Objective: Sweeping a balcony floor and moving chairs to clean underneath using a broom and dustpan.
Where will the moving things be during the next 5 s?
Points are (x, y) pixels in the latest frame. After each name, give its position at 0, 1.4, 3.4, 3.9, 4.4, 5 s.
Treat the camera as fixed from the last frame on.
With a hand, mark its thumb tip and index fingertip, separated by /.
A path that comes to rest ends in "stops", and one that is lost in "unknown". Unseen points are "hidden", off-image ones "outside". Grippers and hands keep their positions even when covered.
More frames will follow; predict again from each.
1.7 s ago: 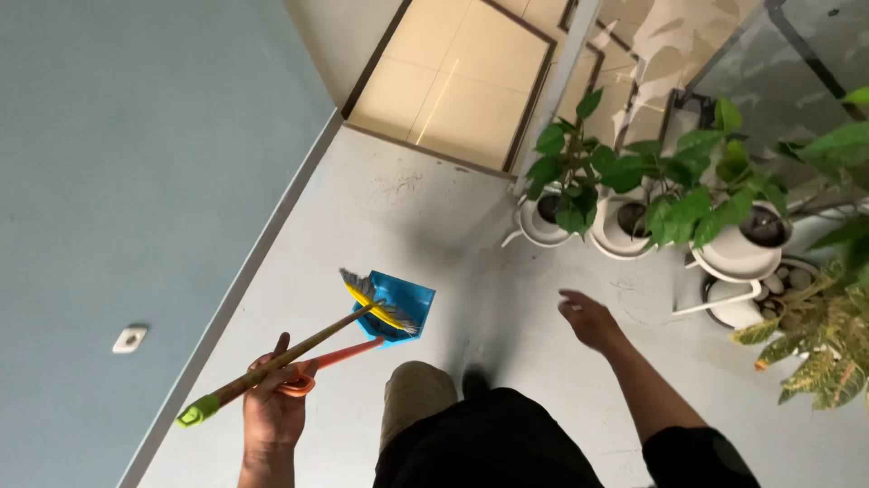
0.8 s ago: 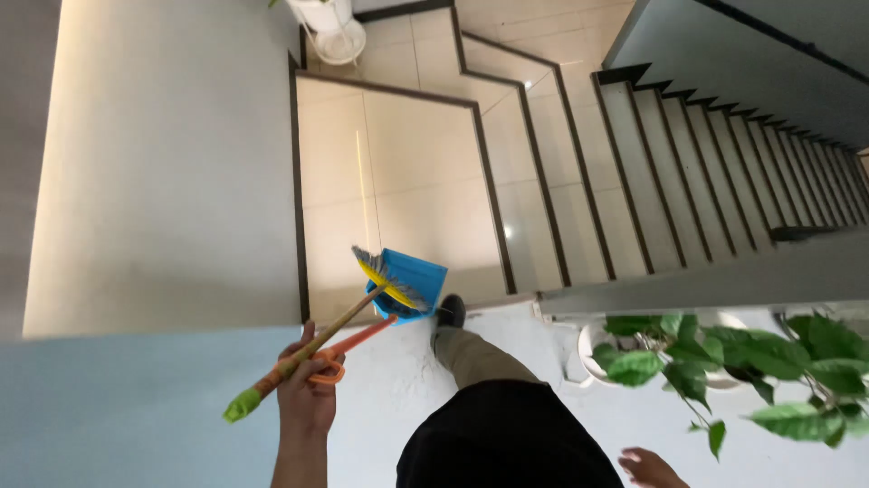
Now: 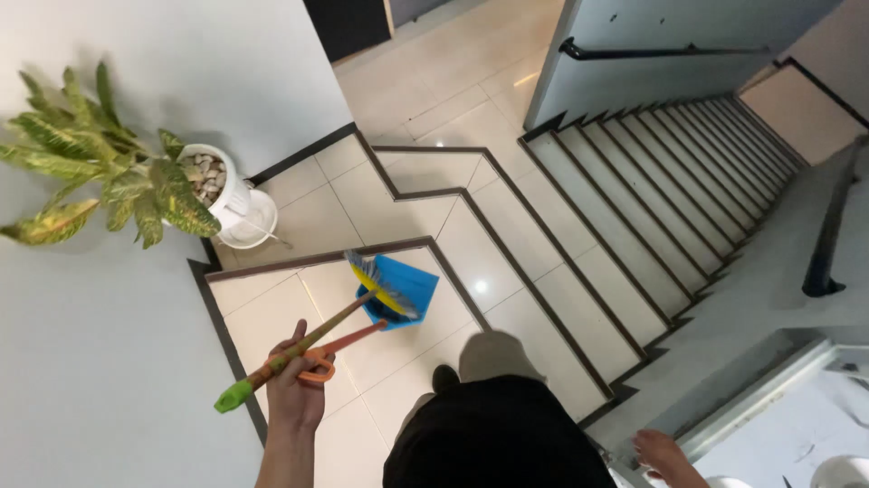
yellow broom with red patterned handle: (339, 317) outside outside outside outside outside
blue dustpan with orange handle: (399, 294) outside outside outside outside outside
left hand: (308, 351)/(293, 332) outside outside outside outside outside
right hand: (628, 426)/(628, 425) (472, 53)/(472, 62) unknown

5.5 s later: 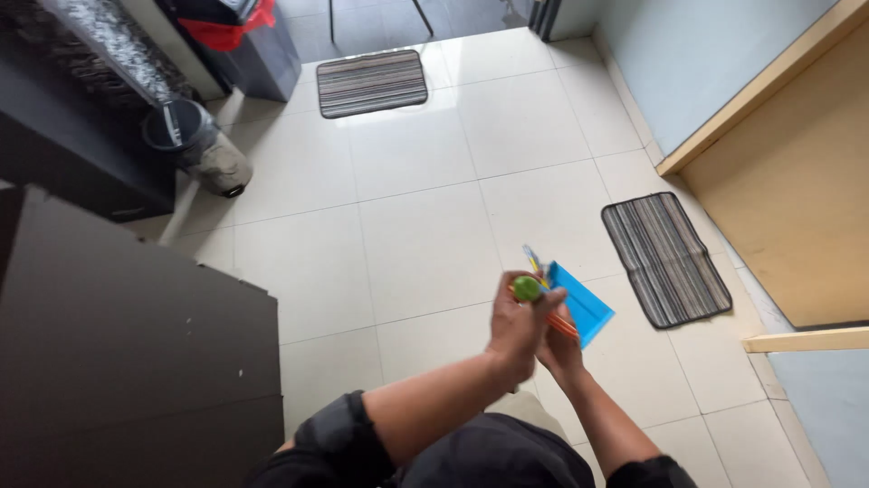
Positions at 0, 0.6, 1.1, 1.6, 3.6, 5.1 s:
yellow broom with red patterned handle: (535, 281) outside outside outside hidden hidden
blue dustpan with orange handle: (576, 306) outside outside outside outside outside
left hand: (558, 294)/(535, 280) outside outside outside unknown
right hand: (524, 323)/(535, 300) outside outside outside outside outside

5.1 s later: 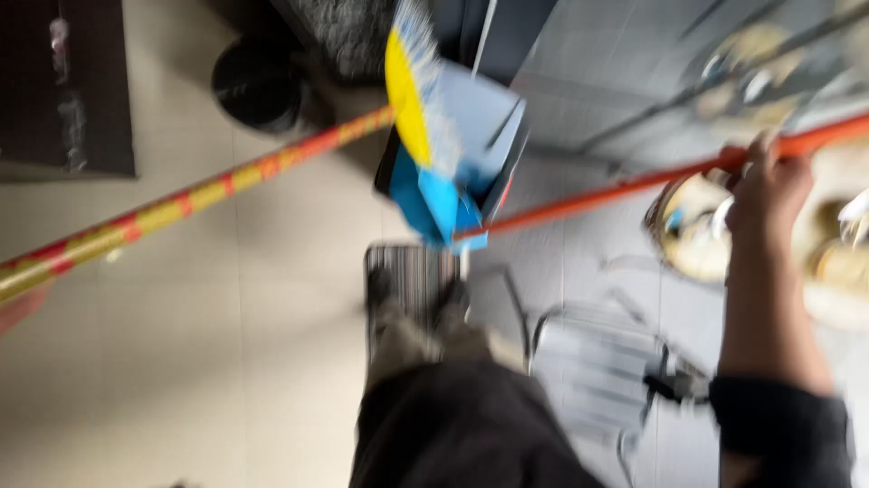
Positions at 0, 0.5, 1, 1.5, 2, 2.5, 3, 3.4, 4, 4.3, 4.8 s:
yellow broom with red patterned handle: hidden hidden (247, 216) outside outside outside outside outside outside outside outside
blue dustpan with orange handle: (437, 207) (437, 209) (431, 220) outside outside outside outside outside outside outside outside
gray trash bin swing lid: (475, 122) (483, 124) (476, 127) outside (451, 145) (451, 145) (451, 145) hidden hidden hidden hidden
right hand: (777, 167)/(771, 167) (742, 140)/(741, 145) (720, 147)/(733, 140) outside outside outside outside outside outside outside outside

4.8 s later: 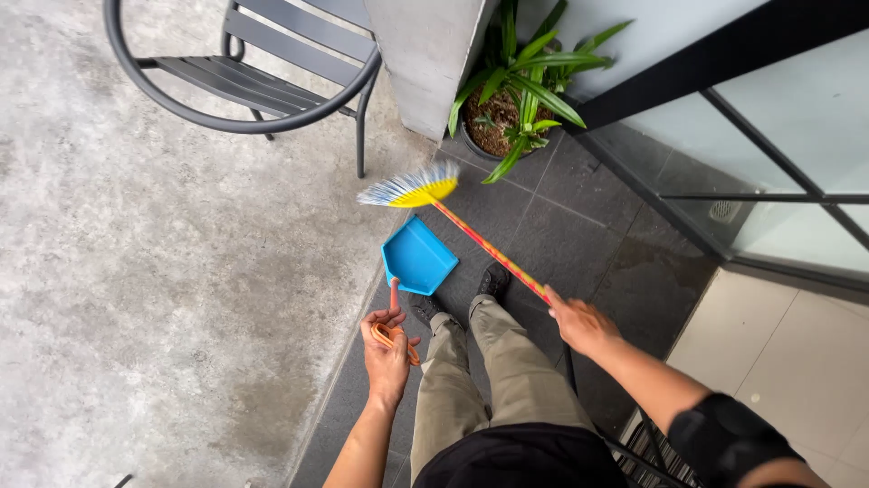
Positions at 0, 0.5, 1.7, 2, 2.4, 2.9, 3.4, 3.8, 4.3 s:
yellow broom with red patterned handle: (475, 237) (522, 224) (704, 185) (716, 177) (677, 208) (754, 215) (615, 247) (619, 232) (543, 269)
blue dustpan with orange handle: (418, 258) (454, 224) (597, 188) (604, 187) (621, 181) (639, 154) (620, 156) (560, 182) (436, 224)
left hand: (401, 334)/(388, 313) (413, 314)/(403, 294) (557, 245)/(543, 224) (566, 243)/(552, 222) (585, 240)/(573, 222) (593, 204)/(588, 187) (589, 192)/(586, 170) (514, 225)/(511, 210) (405, 254)/(399, 244)
right hand: (553, 313)/(548, 287) (569, 298)/(571, 281) (757, 219)/(747, 202) (779, 219)/(761, 201) (736, 287)/(732, 273) (792, 296)/(798, 277) (655, 319)/(652, 294) (631, 287)/(633, 272) (554, 343)/(562, 316)

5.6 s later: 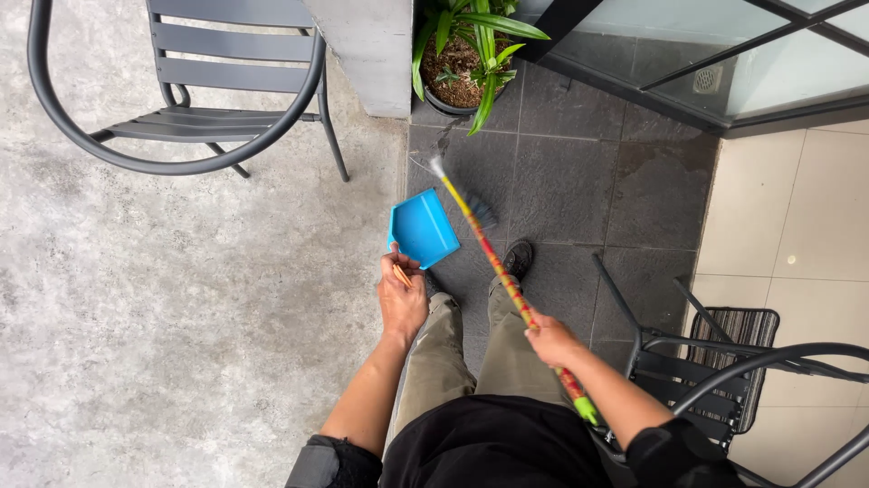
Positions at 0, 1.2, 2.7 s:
yellow broom with red patterned handle: (497, 264) (561, 283) outside
blue dustpan with orange handle: (422, 230) (335, 204) outside
left hand: (414, 271)/(404, 261) (306, 201)/(325, 202) unknown
right hand: (530, 331)/(532, 304) (607, 363)/(609, 344) outside

